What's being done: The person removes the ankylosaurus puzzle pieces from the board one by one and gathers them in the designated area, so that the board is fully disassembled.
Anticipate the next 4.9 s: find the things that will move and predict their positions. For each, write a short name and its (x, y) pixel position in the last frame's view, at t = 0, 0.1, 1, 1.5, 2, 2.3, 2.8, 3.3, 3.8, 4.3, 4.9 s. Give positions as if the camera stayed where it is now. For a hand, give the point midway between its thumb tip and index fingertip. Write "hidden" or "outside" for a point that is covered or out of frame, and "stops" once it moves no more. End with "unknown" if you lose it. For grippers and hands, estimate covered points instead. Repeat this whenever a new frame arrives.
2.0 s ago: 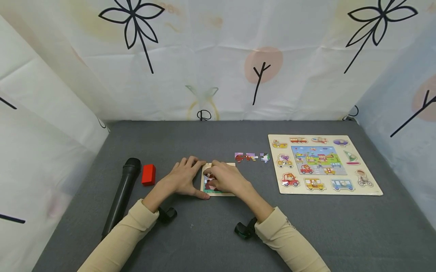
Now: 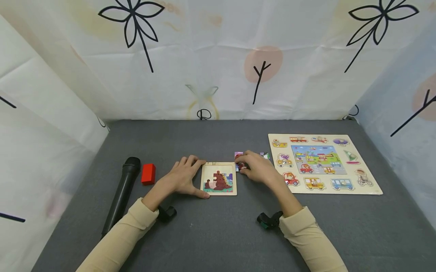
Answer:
right hand: (237, 168) (236, 168) (236, 167) (236, 167) (236, 165) (230, 167) (217, 173) (209, 180) stops

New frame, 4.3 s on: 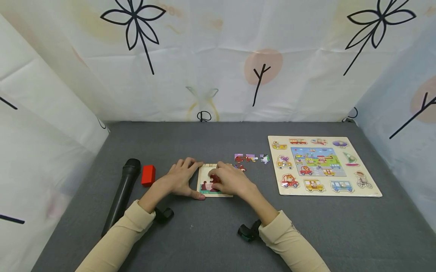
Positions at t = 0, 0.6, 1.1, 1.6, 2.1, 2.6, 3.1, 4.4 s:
dark red jigsaw piece: (215, 179) (215, 178) (215, 178) (215, 178) (223, 175) (237, 171) (246, 170) (250, 169)
right hand: (209, 183) (210, 182) (210, 182) (211, 180) (220, 174) (234, 171) (244, 169) (248, 171)

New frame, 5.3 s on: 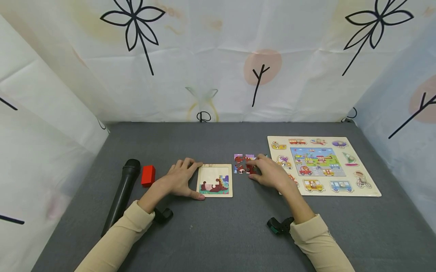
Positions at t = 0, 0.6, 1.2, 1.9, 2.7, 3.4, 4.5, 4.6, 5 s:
right hand: (247, 171) (242, 171) (230, 175) (216, 181) (216, 184) (217, 184) stops

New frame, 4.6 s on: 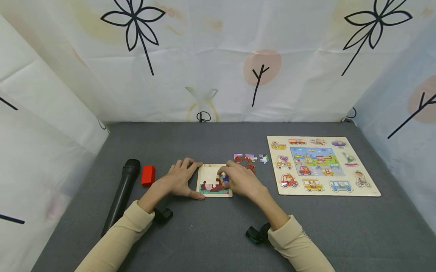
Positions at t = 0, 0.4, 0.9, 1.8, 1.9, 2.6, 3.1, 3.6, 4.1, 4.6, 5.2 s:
blue and purple jigsaw piece: (224, 179) (224, 179) (224, 179) (226, 176) (229, 175) (259, 168) (265, 169) stops
right hand: (219, 184) (220, 183) (221, 183) (223, 178) (226, 176) (255, 170) (262, 171) (262, 172) (261, 172) stops

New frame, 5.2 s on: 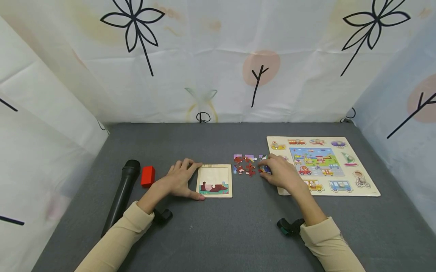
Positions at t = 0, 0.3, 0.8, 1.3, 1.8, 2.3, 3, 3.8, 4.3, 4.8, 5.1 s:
green and maroon corner jigsaw piece: (204, 189) (204, 189) (204, 189) (204, 189) (204, 189) (203, 189) (203, 189) (203, 189) (203, 189) (213, 184) (230, 180)
right hand: (258, 171) (254, 171) (240, 173) (221, 178) (203, 185) (202, 192) (200, 194) (201, 194) (199, 192) (209, 183) (227, 182)

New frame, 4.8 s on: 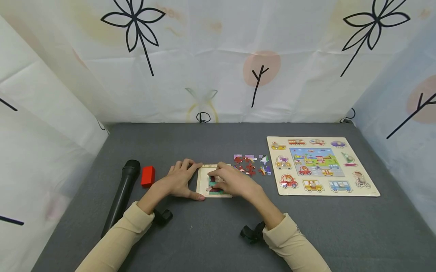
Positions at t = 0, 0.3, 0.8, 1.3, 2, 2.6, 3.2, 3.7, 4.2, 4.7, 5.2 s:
green and maroon corner jigsaw piece: (213, 184) (230, 181) (238, 182) (238, 181) (238, 181) (235, 182) hidden hidden hidden hidden hidden
pink, maroon and green jigsaw piece: (214, 191) (214, 191) (214, 191) (214, 191) (214, 191) (214, 191) (213, 189) (213, 189) (213, 189) (215, 187) (235, 181)
right hand: (209, 183) (227, 182) (236, 183) (235, 184) (234, 184) (224, 185) (209, 191) (211, 195) (209, 194) (211, 190) (232, 183)

